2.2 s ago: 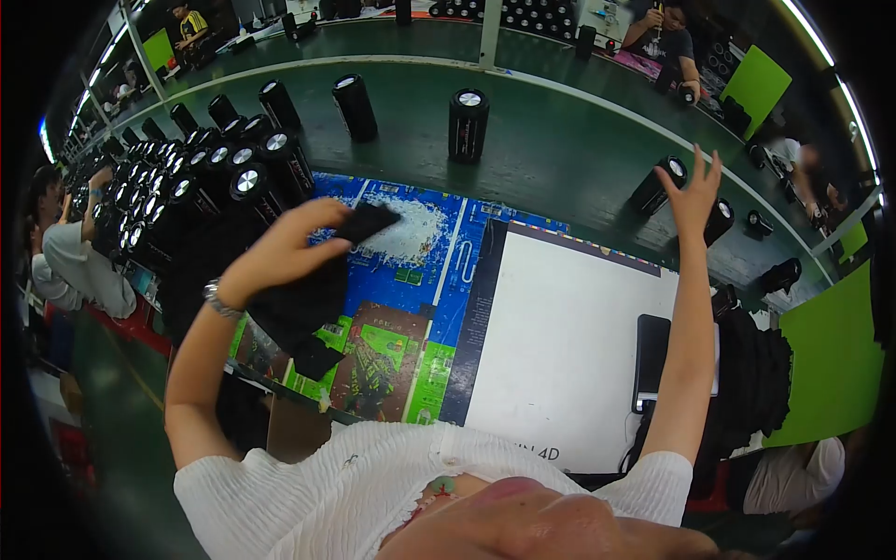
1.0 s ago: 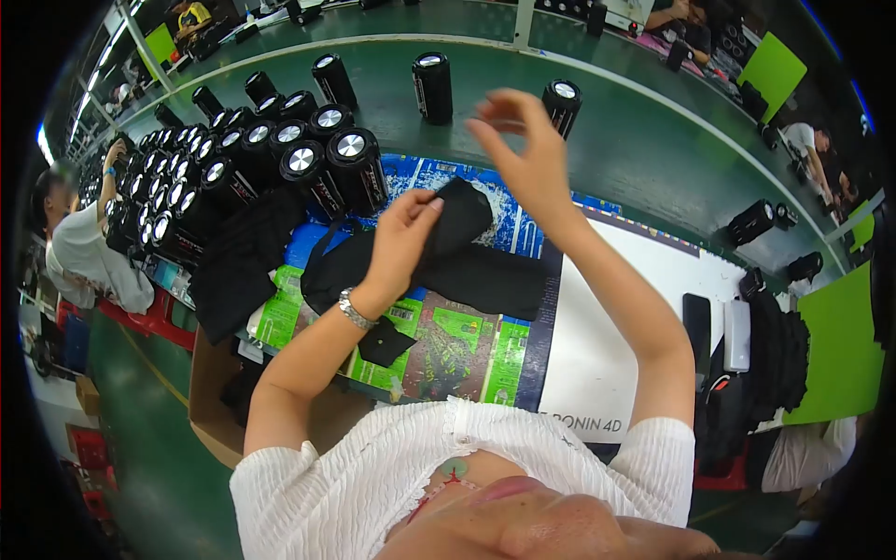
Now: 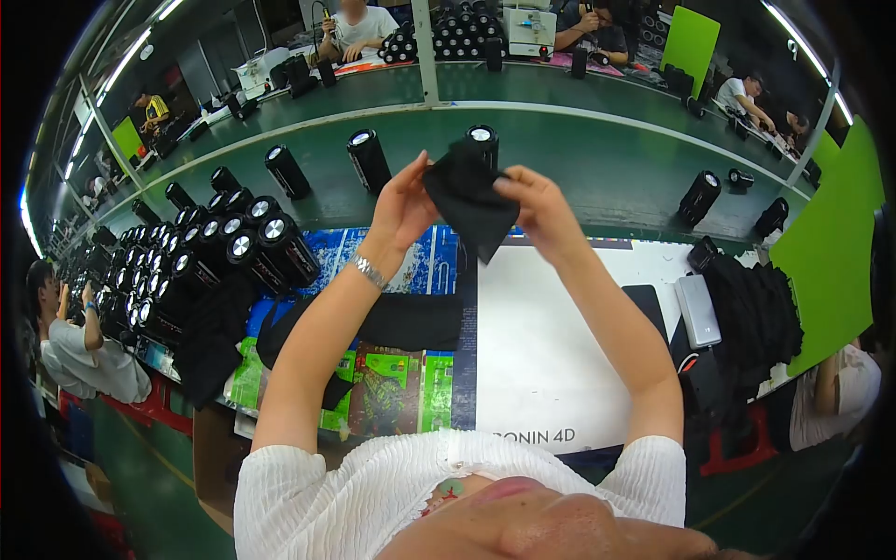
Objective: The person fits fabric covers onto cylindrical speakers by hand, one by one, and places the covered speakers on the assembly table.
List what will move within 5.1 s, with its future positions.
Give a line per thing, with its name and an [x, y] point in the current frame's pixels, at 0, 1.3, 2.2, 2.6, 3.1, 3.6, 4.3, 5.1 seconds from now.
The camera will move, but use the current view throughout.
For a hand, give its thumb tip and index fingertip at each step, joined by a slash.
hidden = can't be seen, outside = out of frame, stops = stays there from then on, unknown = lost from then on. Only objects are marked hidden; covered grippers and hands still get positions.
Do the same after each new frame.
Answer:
black cylindrical speaker: [482, 144] [482, 144] [528, 184] [552, 185] [563, 185] [529, 140] [545, 168] [585, 179]
black fabric cover: [472, 200] [502, 158] [534, 182] [544, 185] [562, 197] [545, 149] [551, 166] [583, 162]
left hand: [430, 162]/[447, 171] [489, 136]/[500, 150] [512, 185]/[514, 184] [516, 137]/[530, 147] [535, 160]/[549, 181] [486, 128]/[502, 134] [553, 150]/[548, 133] [584, 146]/[580, 145]
right hand: [500, 184]/[493, 180] [524, 154]/[521, 161] [551, 181]/[547, 191] [558, 195]/[559, 202] [576, 202]/[578, 205] [573, 135]/[557, 146] [544, 173]/[568, 150] [567, 161]/[581, 158]

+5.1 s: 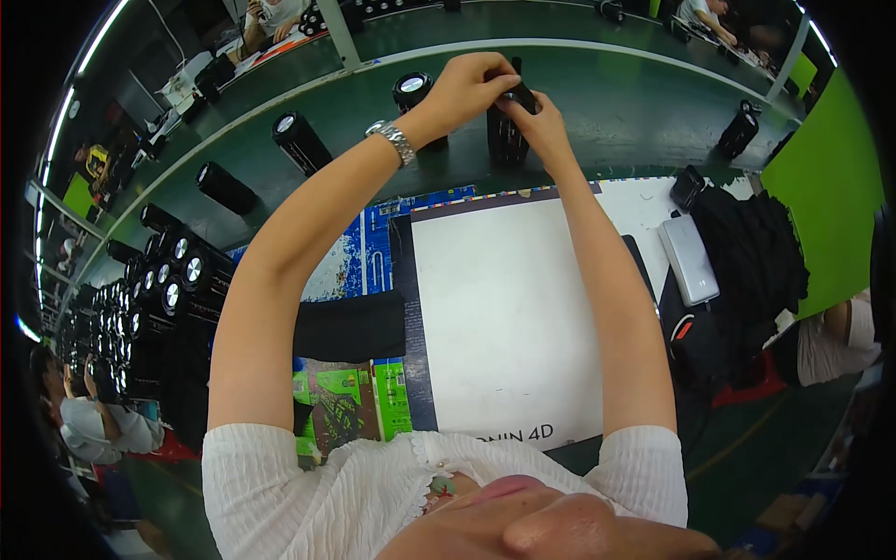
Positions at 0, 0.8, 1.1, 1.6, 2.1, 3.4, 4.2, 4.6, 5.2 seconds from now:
black cylindrical speaker: [510, 129] [537, 127] [542, 122] [564, 127] [566, 127] [658, 135] stops
black cylindrical speaker: [417, 105] [417, 105] [417, 105] [417, 105] [417, 105] [417, 105] [417, 105] [417, 105] [572, 97]
black cylindrical speaker: [301, 143] [301, 143] [301, 143] [301, 143] [301, 143] [301, 143] [301, 143] [301, 143] [448, 103]
black fabric cover: [514, 101] [536, 115] [541, 111] [564, 127] [566, 129] [658, 136] stops
black fabric cover: [350, 326] [350, 326] [350, 326] [350, 326] [350, 326] [422, 204] [424, 245] [442, 206] [428, 106]
black fabric cover: hidden hidden hidden hidden hidden [473, 238] [502, 263] [584, 207] [516, 202]
left hand: [515, 80]/[511, 79] [500, 97]/[529, 110] [514, 95]/[533, 111] [533, 80]/[566, 106] [544, 103]/[540, 115] [380, 215]/[393, 192] [428, 214]/[434, 199] [447, 126]/[461, 134] [451, 118]/[435, 71]
right hand: [500, 101]/[521, 94] [569, 103]/[544, 101] [574, 86]/[553, 93] [593, 89]/[567, 90] [610, 110]/[582, 109] [486, 171]/[472, 154] [453, 214]/[469, 201] [568, 131]/[569, 148] [558, 90]/[578, 51]

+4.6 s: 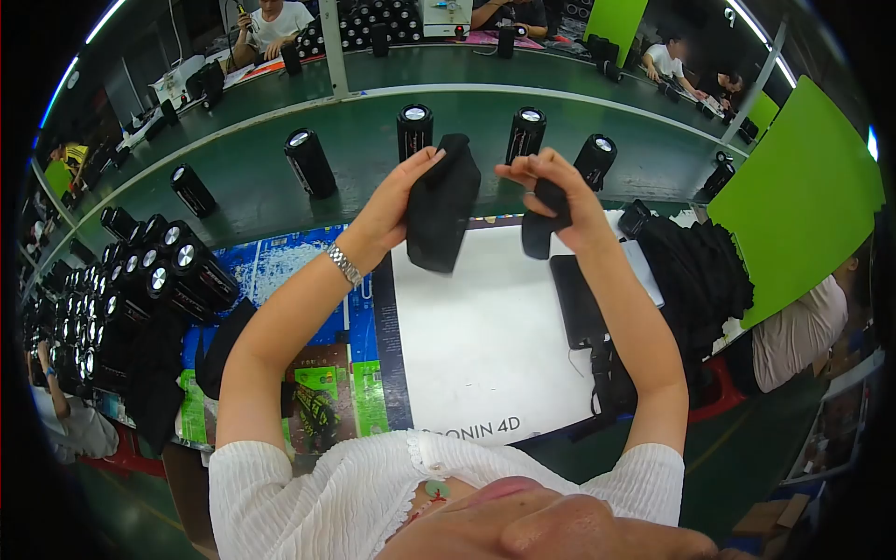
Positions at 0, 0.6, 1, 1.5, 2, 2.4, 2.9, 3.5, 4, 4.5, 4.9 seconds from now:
black cylindrical speaker: [525, 136] [536, 139] [534, 144] [315, 216] [224, 252] [233, 256] stops
black cylindrical speaker: [414, 132] [432, 135] [436, 136] [231, 201] [204, 213] [203, 224] stops
black cylindrical speaker: [309, 162] [309, 162] [309, 162] [309, 162] [309, 162] [309, 162] [309, 162] [309, 162] [309, 162] [432, 154] [420, 166]
black fabric cover: [442, 204] [420, 138] [328, 142] [225, 158] [200, 210] [184, 151] [397, 157] [402, 132] [404, 148] [459, 145] [431, 151]
black fabric cover: [543, 218] [491, 213] [456, 211] [414, 208] [295, 232] [268, 207] [444, 161] [433, 168] [440, 181] [502, 187] [464, 194]
left hand: [442, 151]/[451, 159] [437, 148]/[429, 107] [451, 138]/[420, 111] [237, 198]/[225, 164] [193, 242]/[188, 212] [182, 127]/[195, 106] [349, 107]/[378, 126] [370, 127]/[369, 117] [379, 138]/[385, 144] [436, 124]/[442, 137] [411, 124]/[428, 131]
right hand: [534, 161]/[534, 174] [525, 132]/[545, 100] [531, 139]/[543, 106] [311, 226]/[299, 170] [221, 272]/[204, 219] [230, 165]/[239, 136] [420, 104]/[397, 117] [423, 116]/[418, 112] [417, 122]/[416, 127] [478, 143]/[475, 148] [447, 141]/[444, 150]

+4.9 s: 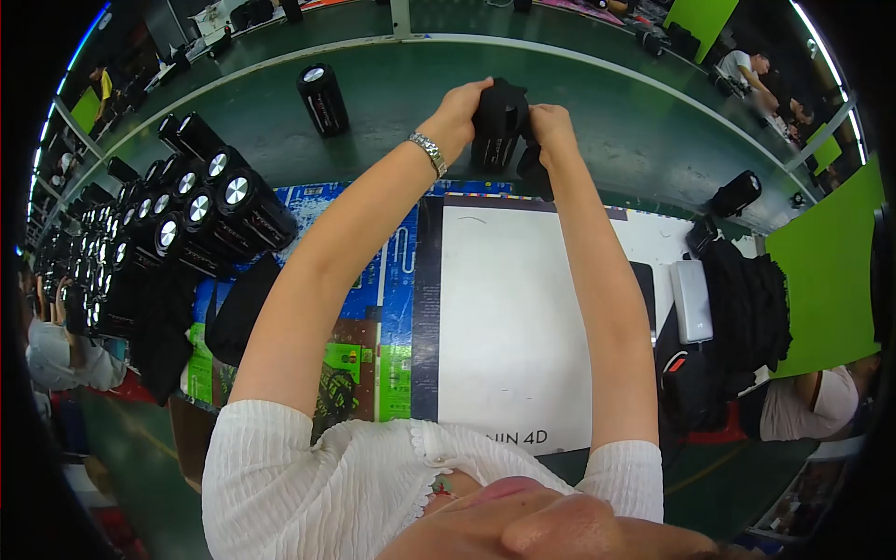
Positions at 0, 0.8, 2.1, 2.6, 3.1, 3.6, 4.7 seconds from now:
black cylindrical speaker: [496, 132] [509, 131] [487, 124] [521, 119] [541, 133] [544, 133] [638, 143]
black fabric cover: [501, 112] [512, 145] [498, 102] [525, 107] [541, 133] [544, 136] [637, 145]
black fabric cover: [533, 168] [528, 187] [512, 176] [576, 152] hidden hidden [477, 67]
left hand: [485, 78]/[502, 89] [494, 82]/[512, 91] [496, 65]/[486, 68] [477, 39]/[507, 54] [511, 92]/[532, 114] [516, 71]/[546, 98] [456, 42]/[471, 47]
right hand: [524, 105]/[518, 114] [535, 129]/[538, 136] [481, 116]/[502, 101] [590, 79]/[558, 93] [559, 124]/[546, 120] [571, 94]/[547, 91] [526, 66]/[513, 59]

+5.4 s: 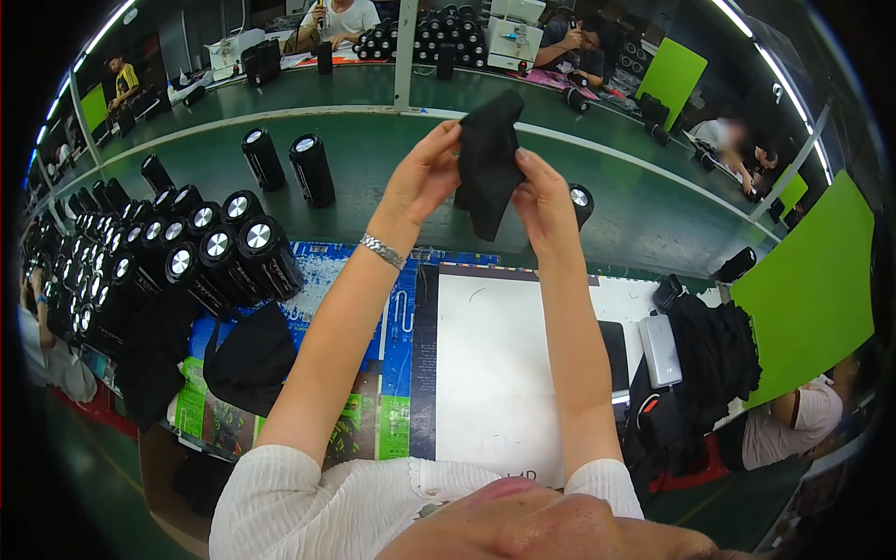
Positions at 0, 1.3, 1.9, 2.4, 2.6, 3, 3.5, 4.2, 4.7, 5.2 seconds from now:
black cylindrical speaker: [466, 193] [495, 211] [513, 216] [499, 198] [500, 174] [493, 198] [514, 204] [531, 207] [535, 212] [624, 227]
black fabric cover: [490, 162] [505, 192] [509, 223] [510, 207] [519, 175] [496, 181] [526, 181] [531, 207] [535, 212] [624, 229]
black fabric cover: [252, 357] [252, 357] [252, 357] [252, 357] [252, 357] [252, 357] [252, 357] [252, 357] [252, 357] [309, 294]
left hand: [459, 129]/[473, 131] [480, 188]/[481, 197] [491, 206]/[485, 212] [480, 158]/[491, 160] [460, 140]/[469, 136] [492, 163]/[491, 163] [519, 176]/[518, 172] [506, 172]/[519, 189] [320, 328]/[302, 312] [309, 297]/[301, 278]
right hand: [522, 156]/[505, 146] [521, 193]/[518, 203] [529, 226]/[531, 232] [531, 195]/[530, 210] [539, 173]/[527, 171] [481, 199]/[509, 175] [503, 190]/[504, 179] [565, 184]/[544, 185] [565, 182]/[564, 180] [536, 157]/[541, 150]

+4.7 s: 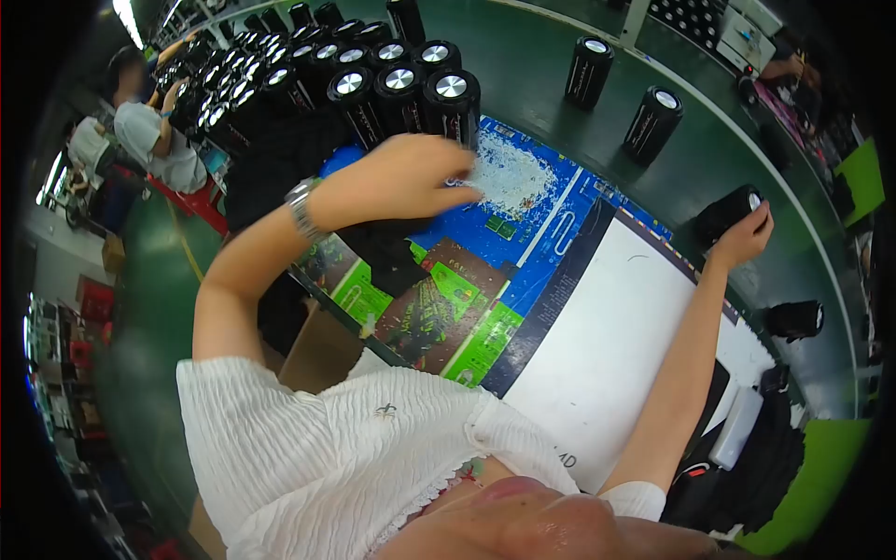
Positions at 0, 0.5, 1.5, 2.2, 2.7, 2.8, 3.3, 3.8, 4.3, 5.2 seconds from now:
black cylindrical speaker: [728, 216] [815, 290] stops
black cylindrical speaker: [651, 125] [651, 125] [651, 125] [651, 125] [651, 125] [651, 125] [651, 125] [651, 125] [727, 247] [727, 227]
black fabric cover: [728, 216] [814, 291] stops
black fabric cover: [385, 245] [478, 163] [383, 104] [717, 247] [736, 195] [737, 177] [740, 206] [742, 227] [737, 239] [711, 236]
black fabric cover: hidden [464, 253] [516, 178] [662, 299] [736, 242] [723, 240] [725, 277] [721, 297] [709, 303] [676, 296]
left hand: [479, 204]/[467, 179] [483, 167]/[482, 146] [408, 80]/[425, 64] [709, 200]/[721, 220] [717, 163]/[718, 155] [720, 145]/[718, 138] [718, 172]/[715, 184] [723, 195]/[725, 211] [746, 201]/[740, 224] [739, 163]/[745, 187]
right hand: [765, 206]/[763, 204] [768, 163]/[772, 159] [538, 140]/[530, 124] [740, 221]/[729, 215] [757, 200]/[767, 196] [758, 184]/[766, 182] [751, 205]/[745, 212] [758, 218]/[745, 217] [742, 238]/[733, 244] [719, 228]/[710, 238]

